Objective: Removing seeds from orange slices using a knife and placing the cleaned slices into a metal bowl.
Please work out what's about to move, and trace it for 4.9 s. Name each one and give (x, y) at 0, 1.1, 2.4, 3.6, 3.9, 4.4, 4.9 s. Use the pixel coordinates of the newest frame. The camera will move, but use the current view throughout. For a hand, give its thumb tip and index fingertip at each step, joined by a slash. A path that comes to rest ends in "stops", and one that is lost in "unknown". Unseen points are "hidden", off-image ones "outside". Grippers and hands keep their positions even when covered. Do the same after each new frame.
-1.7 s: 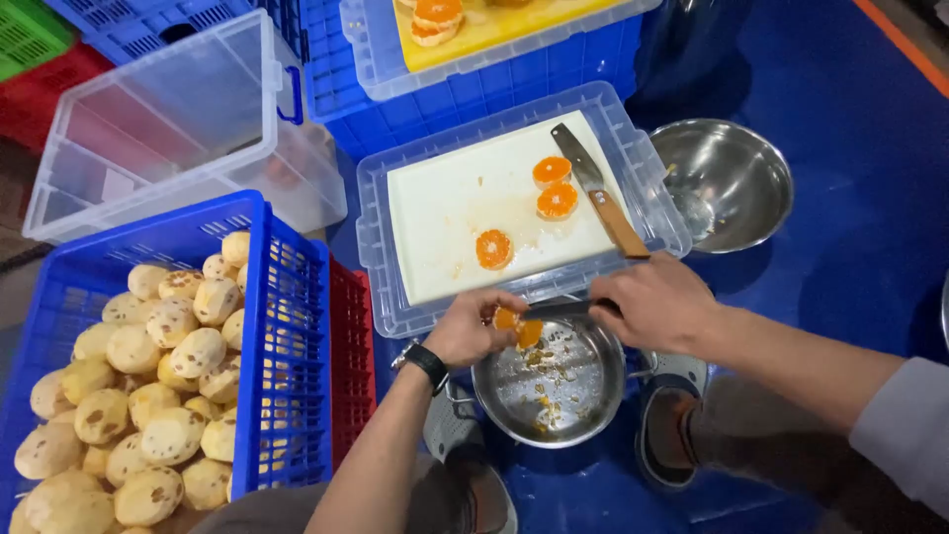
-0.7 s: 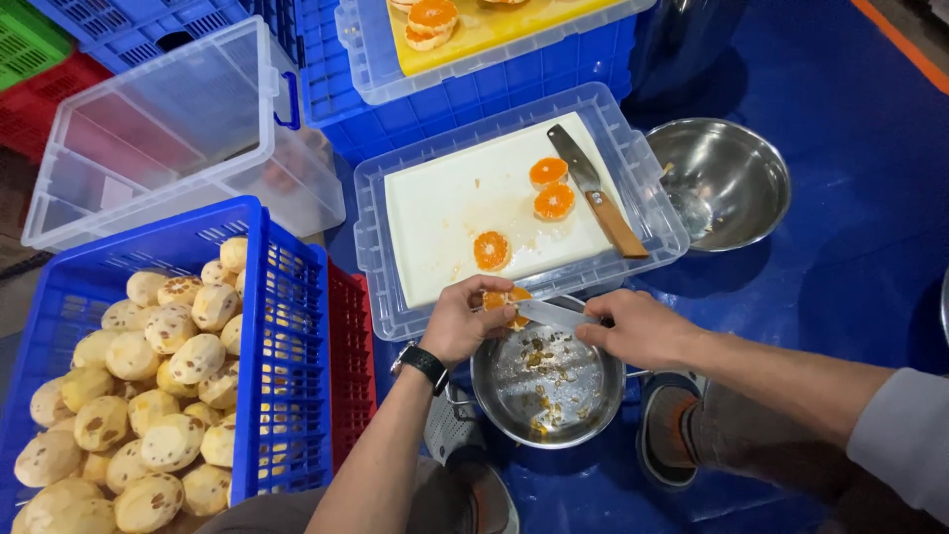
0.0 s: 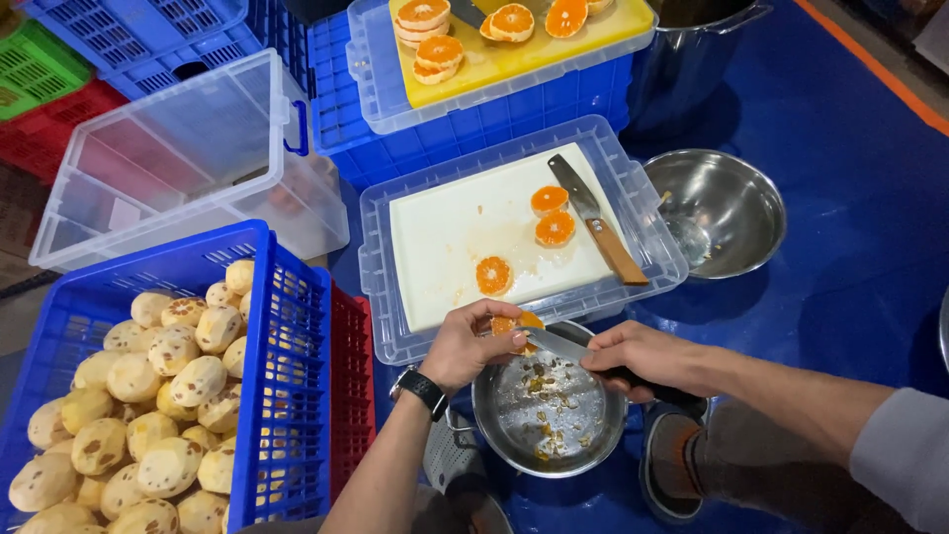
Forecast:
black-handled knife: (581, 355) (590, 346) (542, 285) (599, 376) (597, 371) (609, 356) (609, 372)
peeled orange slice: (517, 328) (503, 330) (454, 253) (493, 362) (529, 435) (533, 428) (537, 423)
left hand: (530, 340)/(522, 312) (499, 338)/(509, 287) (453, 250)/(457, 218) (467, 341)/(470, 340) (490, 427)/(489, 427) (527, 419)/(533, 405) (533, 426)/(531, 416)
right hand: (584, 366)/(601, 381) (610, 356)/(617, 354) (567, 294)/(572, 298) (623, 380)/(622, 371) (621, 381)/(619, 372) (643, 360)/(629, 361) (629, 382)/(630, 377)

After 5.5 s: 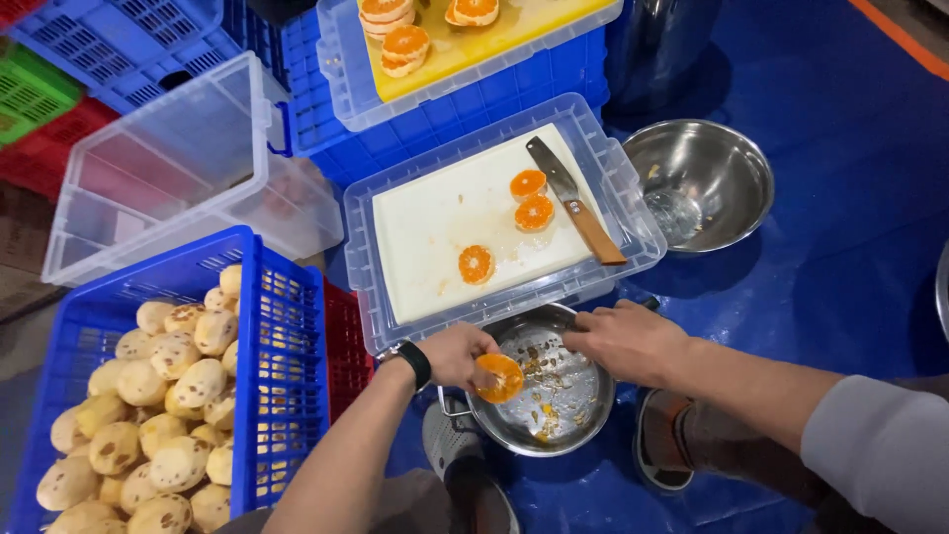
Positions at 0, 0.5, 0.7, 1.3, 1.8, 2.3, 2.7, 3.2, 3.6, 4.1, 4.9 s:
black-handled knife: (581, 335) (573, 351) (566, 352) (580, 370) (592, 267) (606, 146) (604, 146) (576, 135) (617, 97) (632, 105) (629, 111)
peeled orange slice: (498, 377) (481, 357) (476, 354) (493, 325) (532, 205) (540, 212) (535, 164) (515, 149) outside stops
peeled orange slice: (534, 214) (534, 214) (534, 214) (534, 214) (537, 220) (541, 226) (535, 175) (519, 162) outside outside outside
peeled orange slice: (528, 184) (528, 184) (528, 184) (528, 184) (528, 184) (528, 184) (534, 187) (521, 178) (532, 7) (532, 9) (523, 3)
left hand: (496, 385)/(498, 373) (481, 361)/(486, 347) (479, 356)/(479, 342) (492, 325)/(482, 322) (528, 206)/(521, 199) (549, 226)/(526, 208) (547, 180)/(535, 163) (537, 148)/(523, 141) outside outside outside
right hand: (590, 348)/(578, 349) (581, 343)/(580, 343) (583, 346)/(577, 343) (600, 385)/(599, 391) (641, 223)/(637, 241) (617, 159)/(614, 150) (611, 162)/(610, 152) (581, 147)/(579, 138) (618, 115)/(622, 107) (630, 125)/(633, 119) (626, 130)/(630, 121)

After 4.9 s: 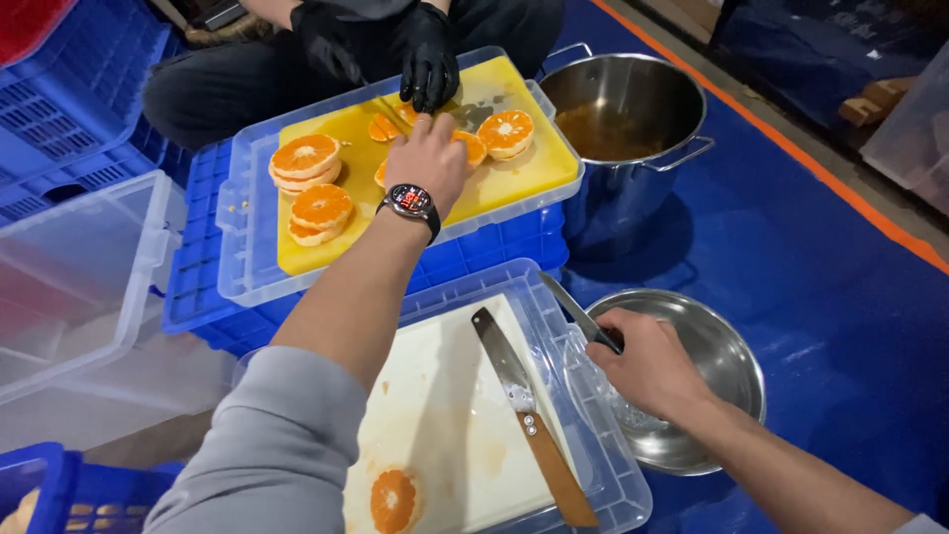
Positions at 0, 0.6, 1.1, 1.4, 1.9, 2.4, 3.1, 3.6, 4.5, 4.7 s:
black-handled knife: (587, 322) (539, 383) (449, 529) outside outside outside outside outside outside outside
peeled orange slice: (393, 500) (388, 499) (390, 525) outside outside outside outside outside outside outside
left hand: (469, 167)/(456, 155) (407, 525)/(387, 468) outside/(391, 508) outside outside outside outside outside outside outside
right hand: (585, 351)/(589, 330) (535, 411)/(541, 385) outside outside outside outside outside outside outside outside

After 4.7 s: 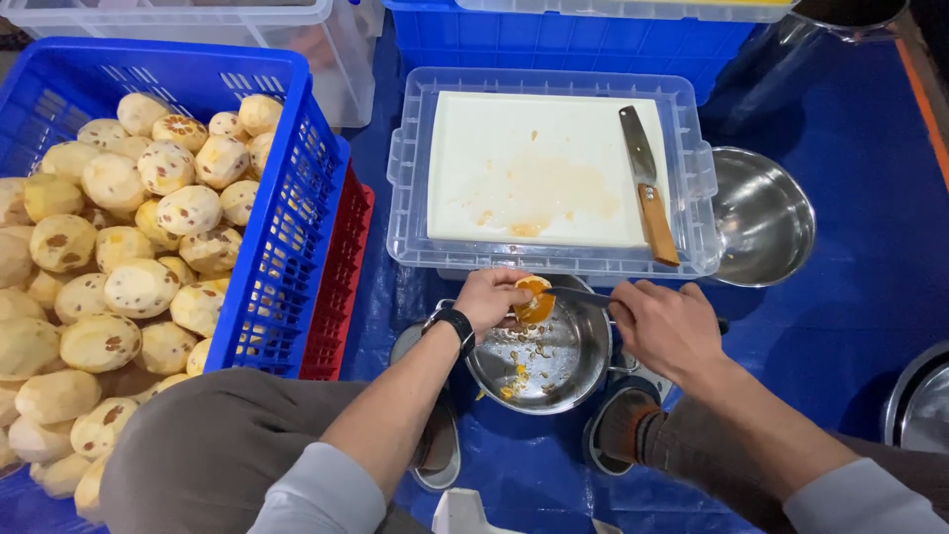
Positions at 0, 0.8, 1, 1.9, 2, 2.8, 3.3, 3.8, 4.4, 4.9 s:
black-handled knife: (599, 300) (585, 321) (588, 322) (607, 306) (612, 305) (601, 304) (604, 305) (606, 297) stops
right hand: (616, 304)/(619, 307) (592, 321)/(600, 321) (596, 326)/(612, 329) (623, 311)/(628, 319) (626, 307)/(630, 317) (612, 307)/(621, 312) (613, 308)/(620, 312) (618, 303)/(623, 305) stops

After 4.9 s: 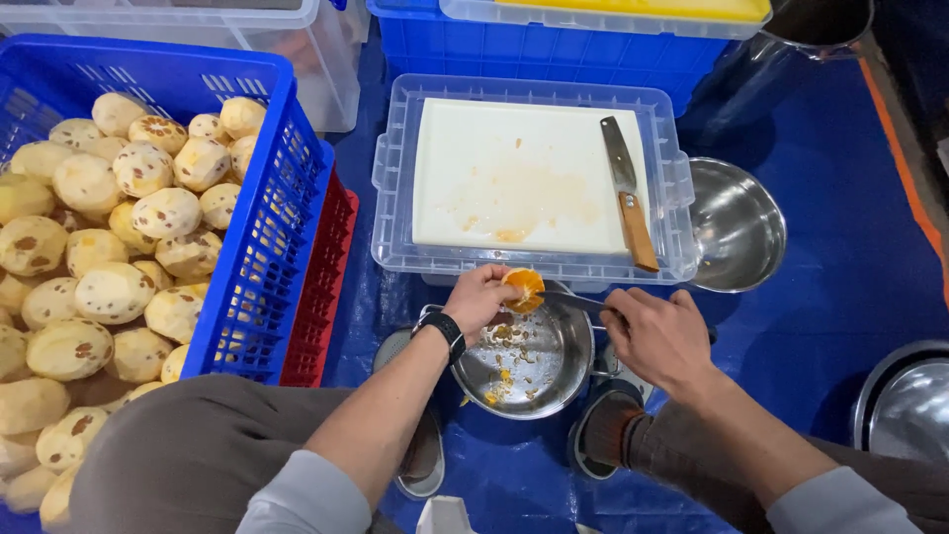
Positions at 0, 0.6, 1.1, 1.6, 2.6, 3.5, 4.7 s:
black-handled knife: (595, 306) (598, 311) (587, 313) (583, 325) (594, 300) (585, 289) (600, 294)
peeled orange slice: (522, 289) (527, 293) (529, 284) (529, 284) (522, 277) (520, 266) (519, 263)
left hand: (521, 291)/(516, 277) (531, 295)/(523, 283) (532, 281)/(520, 275) (528, 280)/(516, 277) (536, 288)/(515, 267) (528, 272)/(512, 260) (528, 266)/(503, 252)
right hand: (604, 310)/(610, 317) (612, 317)/(609, 318) (598, 317)/(600, 320) (591, 327)/(602, 332) (604, 311)/(613, 323) (593, 296)/(599, 301) (607, 304)/(604, 299)

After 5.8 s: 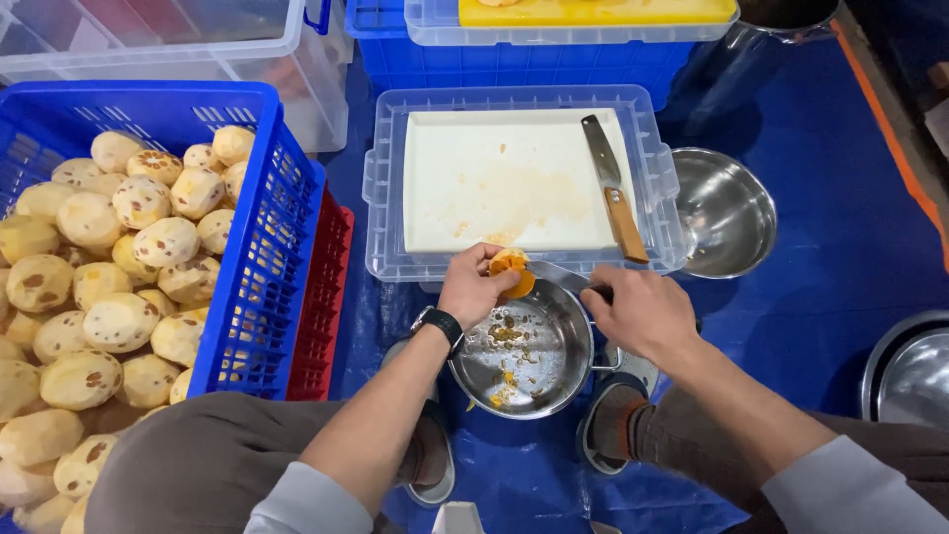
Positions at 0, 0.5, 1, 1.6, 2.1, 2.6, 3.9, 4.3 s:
black-handled knife: (587, 286) (587, 289) (581, 308) (584, 326) (598, 299) (584, 272) (588, 302) (587, 304)
peeled orange slice: (512, 273) (516, 278) (519, 278) (508, 278) (560, 263) (534, 275) (522, 263) (522, 262)
left hand: (520, 272)/(509, 257) (526, 279)/(517, 261) (529, 282)/(516, 263) (507, 275)/(505, 264) (555, 277)/(561, 263) (540, 277)/(517, 247) (535, 265)/(511, 247) (534, 258)/(517, 245)
right hand: (594, 291)/(603, 305) (593, 292)/(599, 307) (583, 319)/(593, 338) (601, 327)/(597, 326) (588, 302)/(596, 320) (588, 284)/(599, 306) (593, 311)/(596, 331) (591, 313)/(598, 333)

